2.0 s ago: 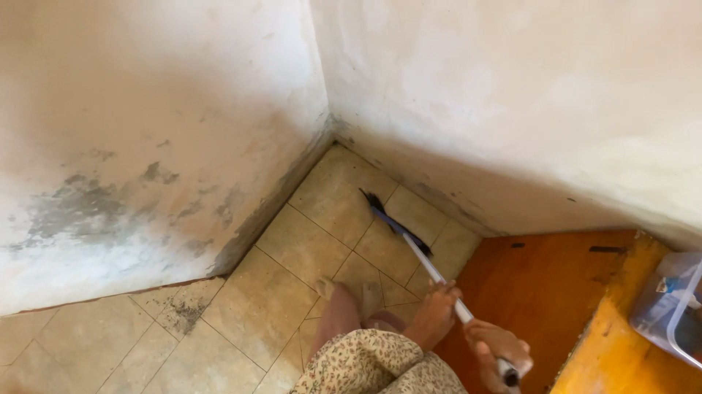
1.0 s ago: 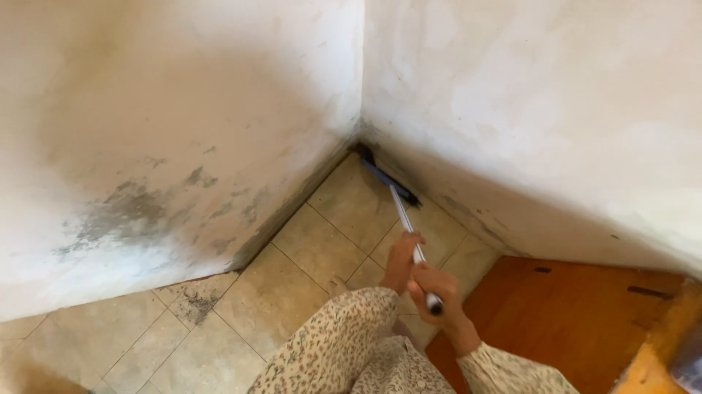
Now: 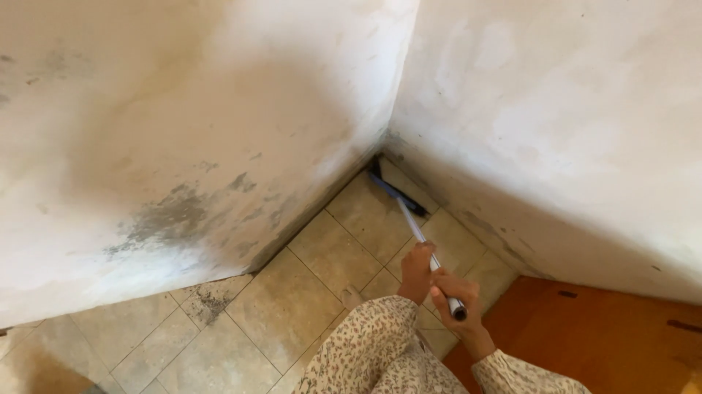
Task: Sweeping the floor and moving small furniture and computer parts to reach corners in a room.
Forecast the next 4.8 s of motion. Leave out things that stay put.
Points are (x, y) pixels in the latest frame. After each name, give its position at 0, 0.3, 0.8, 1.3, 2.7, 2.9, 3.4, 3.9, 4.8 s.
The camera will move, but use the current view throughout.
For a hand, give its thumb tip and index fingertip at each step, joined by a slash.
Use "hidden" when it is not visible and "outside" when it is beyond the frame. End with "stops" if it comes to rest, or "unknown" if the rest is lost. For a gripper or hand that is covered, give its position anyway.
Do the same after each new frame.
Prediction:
broom with blue head, black bristles and white handle: (412, 224) (368, 266) (386, 294) (358, 304) outside outside outside outside outside
left hand: (442, 269)/(435, 251) (394, 304)/(392, 292) (412, 334)/(412, 323) (373, 332)/(370, 323) outside outside outside outside outside
right hand: (432, 285)/(436, 297) (388, 340)/(402, 351) outside outside outside outside outside outside outside

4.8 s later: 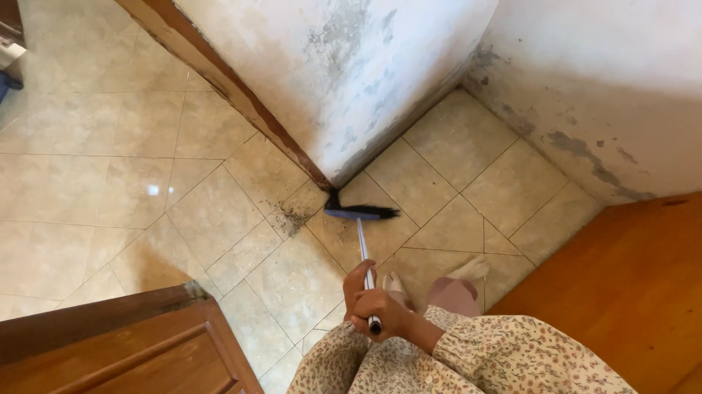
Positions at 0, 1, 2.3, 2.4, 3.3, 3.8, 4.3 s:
broom with blue head, black bristles and white handle: (363, 245) (422, 226) (331, 323) (327, 306) (314, 344) (289, 261) (323, 323)
left hand: (371, 287)/(368, 262) (451, 259)/(450, 259) (377, 303)/(380, 298) (374, 287)/(374, 284) (355, 323)/(351, 313) (339, 254)/(333, 246) (363, 313)/(357, 303)
right hand: (354, 317)/(371, 323) (460, 277)/(459, 273) (363, 307)/(372, 314) (359, 296)/(370, 301) (337, 340)/(357, 339) (327, 305)/(352, 293) (351, 348)/(373, 339)

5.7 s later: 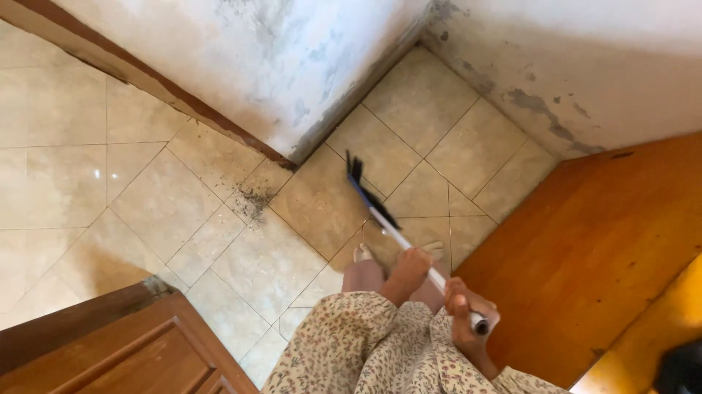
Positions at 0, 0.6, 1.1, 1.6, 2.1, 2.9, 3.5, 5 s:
broom with blue head, black bristles and white handle: (400, 240) (357, 254) (597, 164) (586, 164) (642, 121) (654, 135) (591, 182) (565, 180)
left hand: (425, 264)/(425, 264) (393, 274)/(393, 273) (602, 222)/(602, 218) (568, 213)/(571, 210) (632, 180)/(635, 167) (638, 196)/(635, 182) (575, 232)/(574, 231) (561, 230)/(561, 232)
right hand: (461, 291)/(455, 313) (472, 277)/(472, 303) (671, 259)/(672, 258) (632, 209)/(644, 220) (693, 196)/outside (694, 212)/outside (639, 246)/(656, 265) (636, 234)/(614, 238)

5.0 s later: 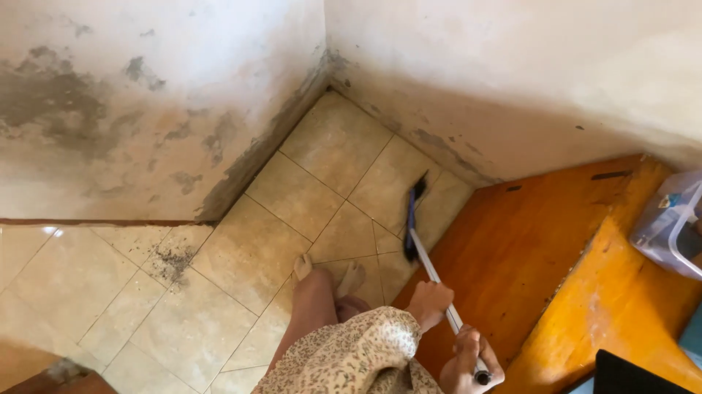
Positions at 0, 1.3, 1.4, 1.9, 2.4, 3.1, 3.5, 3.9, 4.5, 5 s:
broom with blue head, black bristles and white handle: (427, 263) (286, 235) (272, 260) (305, 264) (203, 335) (182, 370) outside outside outside outside
left hand: (438, 305)/(438, 307) (320, 263)/(322, 256) (309, 294)/(311, 282) (347, 299)/(351, 287) (259, 341)/(258, 337) (252, 378)/(252, 368) (221, 387)/(218, 385) (156, 393)/outside (161, 368)/(165, 367) outside/(202, 388)
right hand: (471, 336)/(452, 341) (306, 314)/(314, 320) (301, 344)/(311, 353) (327, 366)/(343, 372) outside outside outside outside outside outside

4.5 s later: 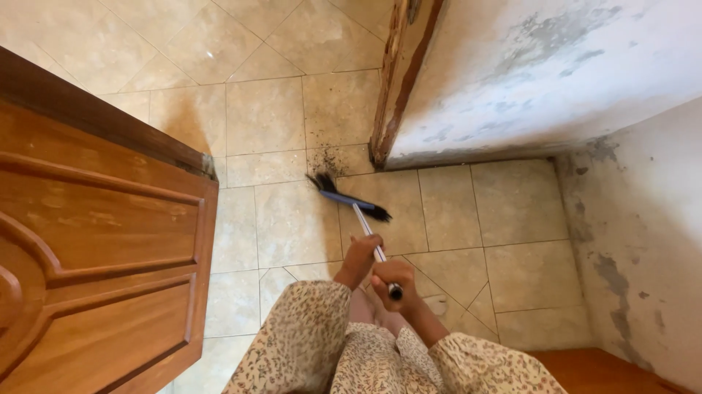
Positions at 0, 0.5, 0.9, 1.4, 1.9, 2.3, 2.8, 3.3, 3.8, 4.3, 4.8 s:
broom with blue head, black bristles and white handle: (364, 225) (362, 247) (357, 238) (366, 222) (382, 211) (486, 254) (420, 251) (338, 348) (288, 375) (254, 293) outside
left hand: (378, 247)/(381, 249) (374, 299)/(379, 287) (371, 279)/(375, 267) (380, 275)/(385, 256) (408, 247)/(408, 238) (518, 299)/(522, 289) (459, 273)/(456, 265) (381, 324)/(380, 314) (320, 323)/(323, 325) (288, 283)/(285, 277) outside
right hand: (373, 274)/(388, 286) (373, 369)/(397, 369) (384, 334)/(398, 339) (388, 333)/(408, 342) (432, 259)/(427, 281) (615, 339)/(580, 370) (534, 275)/(530, 299) (418, 332)/(434, 351) (316, 334)/(327, 339) (316, 281)/(325, 284) outside

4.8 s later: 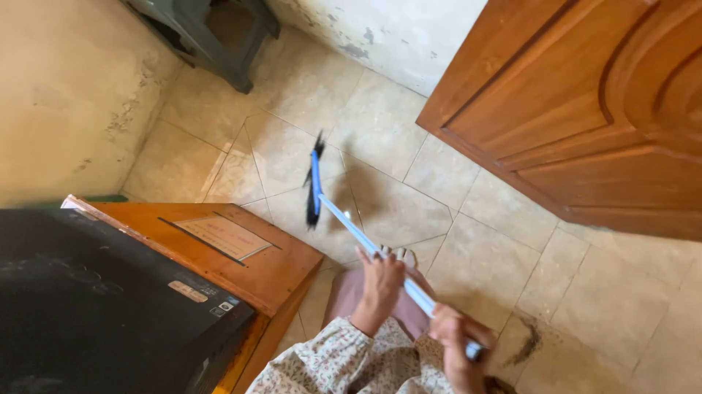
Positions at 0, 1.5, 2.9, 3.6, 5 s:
broom with blue head, black bristles and white handle: (360, 236) (377, 203) (417, 194) (386, 115) (458, 259)
left hand: (395, 273)/(402, 271) (430, 228)/(443, 225) (456, 241)/(454, 235) (418, 153)/(419, 153) (497, 310)/(507, 298)

